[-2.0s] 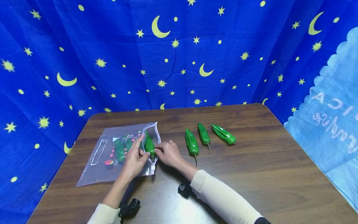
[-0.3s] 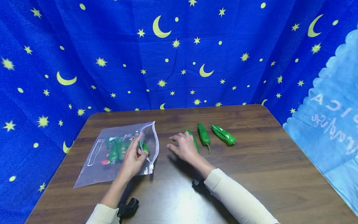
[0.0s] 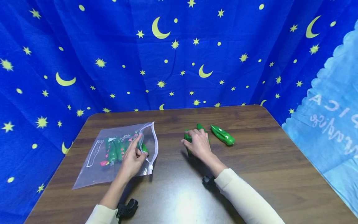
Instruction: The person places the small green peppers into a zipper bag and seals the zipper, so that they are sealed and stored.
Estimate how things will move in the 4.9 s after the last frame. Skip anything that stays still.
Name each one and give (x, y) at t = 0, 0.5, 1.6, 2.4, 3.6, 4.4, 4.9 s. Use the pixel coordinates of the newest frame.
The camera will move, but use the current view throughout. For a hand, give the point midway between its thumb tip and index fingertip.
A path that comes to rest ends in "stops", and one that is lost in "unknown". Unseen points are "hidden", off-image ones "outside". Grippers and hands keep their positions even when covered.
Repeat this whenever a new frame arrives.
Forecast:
small green pepper: (201, 129) (201, 129) (203, 134) (204, 134) (184, 136) (167, 141) (162, 142)
right hand: (182, 137) (198, 135) (202, 138) (204, 136) (184, 139) (169, 144) (163, 145)

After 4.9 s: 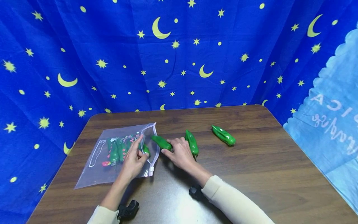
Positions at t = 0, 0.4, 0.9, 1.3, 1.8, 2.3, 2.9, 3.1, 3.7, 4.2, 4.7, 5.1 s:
small green pepper: (162, 142) (160, 144) (157, 145) (156, 145) (154, 146) (155, 147) (154, 147) (153, 147) (151, 145) stops
right hand: (164, 145) (161, 146) (158, 147) (157, 149) (156, 150) (161, 149) (160, 152) (158, 152) (154, 150) (154, 152) (154, 147) (151, 152)

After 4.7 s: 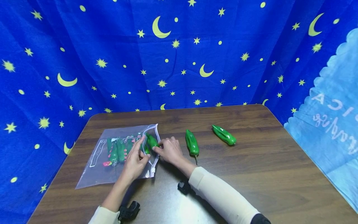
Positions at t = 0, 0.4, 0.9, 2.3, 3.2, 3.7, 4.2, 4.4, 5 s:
small green pepper: (192, 143) (192, 143) (192, 143) (190, 140) (192, 142) (187, 140) (176, 141) (174, 142) (167, 141)
right hand: (154, 147) (151, 151) (149, 153) (188, 144) (193, 147) (189, 144) (178, 145) (176, 146) (171, 145)

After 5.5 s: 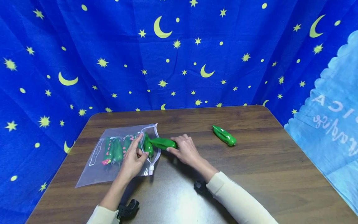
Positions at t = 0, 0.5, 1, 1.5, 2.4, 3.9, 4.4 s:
small green pepper: (163, 143) (155, 142) (151, 145) (152, 146) (147, 145) stops
right hand: (167, 144) (158, 143) (155, 145) (158, 147) (147, 143) (213, 134) (228, 135)

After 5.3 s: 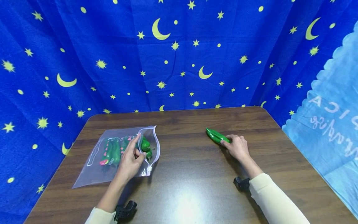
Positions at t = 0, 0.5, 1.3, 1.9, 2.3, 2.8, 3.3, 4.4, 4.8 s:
small green pepper: (218, 137) (200, 139) (174, 144) (165, 143) (159, 142) (154, 142) (150, 142) (147, 143) (153, 142)
right hand: (223, 139) (205, 141) (180, 146) (169, 144) (163, 144) (156, 145) (152, 145) (150, 145) (158, 147)

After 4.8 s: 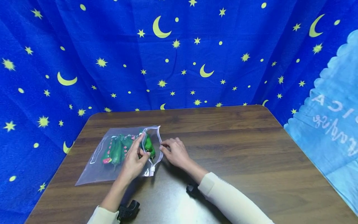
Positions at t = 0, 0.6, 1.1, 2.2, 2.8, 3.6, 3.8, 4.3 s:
small green pepper: (148, 144) (148, 144) (148, 144) (148, 144) (148, 144) (148, 144) (148, 144) (157, 140)
left hand: (145, 144) (146, 144) (146, 143) (140, 169) (153, 187) (152, 184) stops
right hand: (159, 146) (157, 169) (152, 174) (152, 176) (153, 176) (165, 155) (165, 146) (163, 139)

